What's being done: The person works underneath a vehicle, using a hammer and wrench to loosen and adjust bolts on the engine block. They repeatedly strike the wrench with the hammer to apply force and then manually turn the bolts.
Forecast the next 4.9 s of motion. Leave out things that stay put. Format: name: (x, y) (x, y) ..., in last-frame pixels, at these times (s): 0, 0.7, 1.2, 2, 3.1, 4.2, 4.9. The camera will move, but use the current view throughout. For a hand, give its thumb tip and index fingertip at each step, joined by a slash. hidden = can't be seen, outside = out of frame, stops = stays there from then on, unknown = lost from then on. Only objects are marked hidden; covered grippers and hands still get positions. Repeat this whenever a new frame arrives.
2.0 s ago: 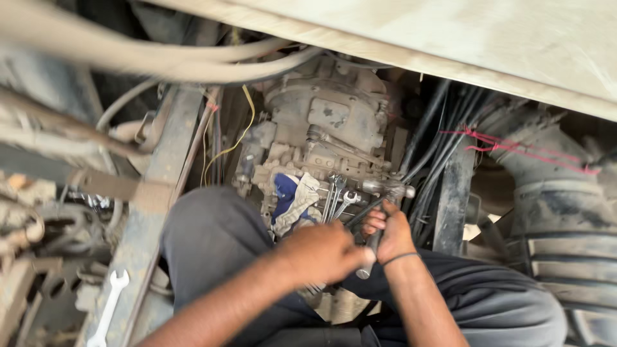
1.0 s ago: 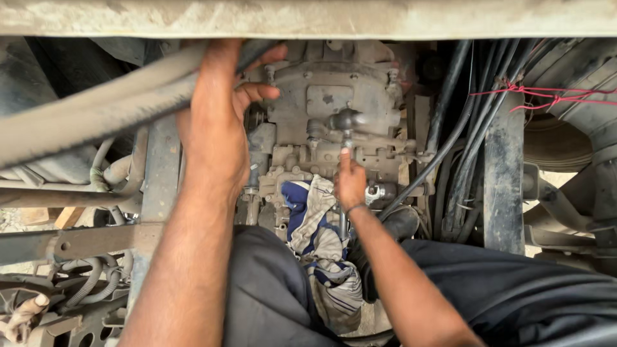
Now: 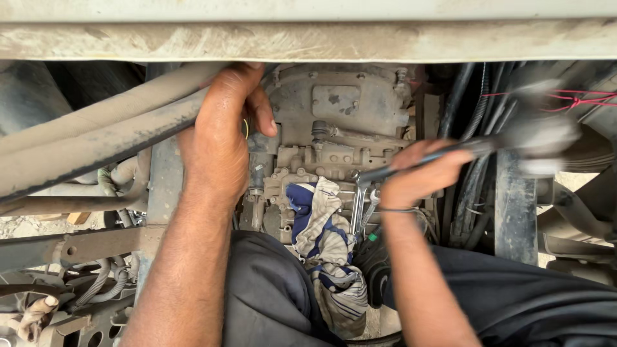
ball-peen hammer with metal handle: (477, 147) (358, 168) (425, 164) (377, 162) (439, 164) (439, 153) (461, 133)
left hand: (243, 71)/(261, 82) (236, 68)/(258, 82) (240, 76)/(258, 89) (230, 73)/(243, 95) (217, 70)/(243, 100) (219, 67)/(241, 99) (215, 74)/(243, 106)
right hand: (452, 157)/(416, 158) (370, 153)/(361, 179) (403, 152)/(381, 168) (379, 152)/(371, 177) (436, 170)/(421, 187) (440, 160)/(424, 181) (465, 146)/(444, 167)

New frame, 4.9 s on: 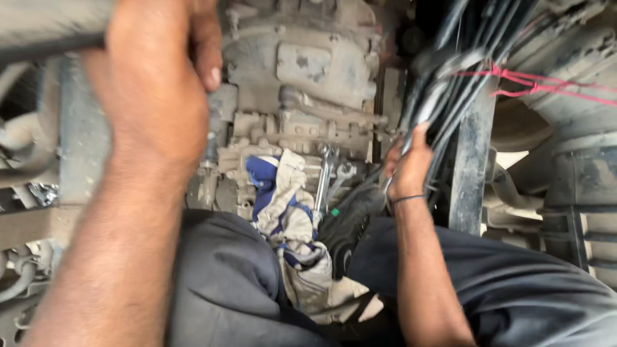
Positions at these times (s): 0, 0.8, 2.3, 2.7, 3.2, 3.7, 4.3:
ball-peen hammer with metal handle: (423, 112) (492, 99) (472, 111) (445, 100) (392, 128) (463, 100) (542, 89)
left hand: outside/(203, 53) (159, 5)/(198, 63) (143, 20)/(180, 83) (136, 5)/(174, 71) (143, 5)/(173, 61) (150, 26)/(178, 80) (156, 30)/(183, 87)
right hand: (425, 125)/(405, 145) (474, 119)/(436, 132) (437, 128)/(428, 134) (441, 124)/(415, 145) (390, 131)/(374, 151) (442, 119)/(418, 129) (495, 111)/(462, 115)

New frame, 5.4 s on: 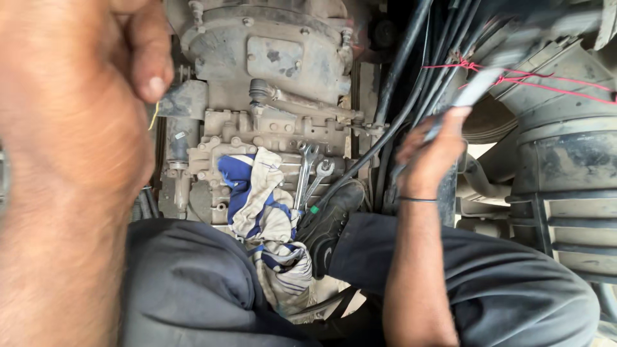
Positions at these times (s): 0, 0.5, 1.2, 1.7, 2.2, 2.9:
ball-peen hammer with metal handle: (474, 92) (386, 107) (384, 105) (362, 124) (328, 143) (247, 189)
left hand: (99, 8)/(136, 63) outside/(114, 68) outside/(119, 53) outside/(118, 47) outside/(144, 30) outside/(201, 37)
right hand: (459, 118)/(427, 133) (385, 115)/(371, 134) (386, 122)/(369, 142) (360, 124)/(351, 147) (324, 165)/(318, 186) (266, 212)/(280, 214)

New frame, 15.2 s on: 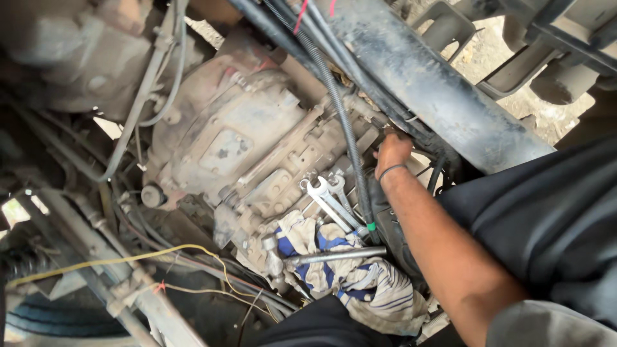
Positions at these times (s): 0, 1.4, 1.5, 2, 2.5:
large open-end wrench: (346, 203) (346, 203) (345, 199) (336, 191) (343, 185)
left hand: outside/(2, 189) (43, 319)/(58, 303) (43, 321)/(45, 301) (44, 315)/(53, 295) (49, 307)/(61, 293)
right hand: (389, 129)/(385, 131) (337, 179)/(340, 164) (336, 183)/(342, 169) (332, 142)/(342, 126) (337, 163)/(334, 161)

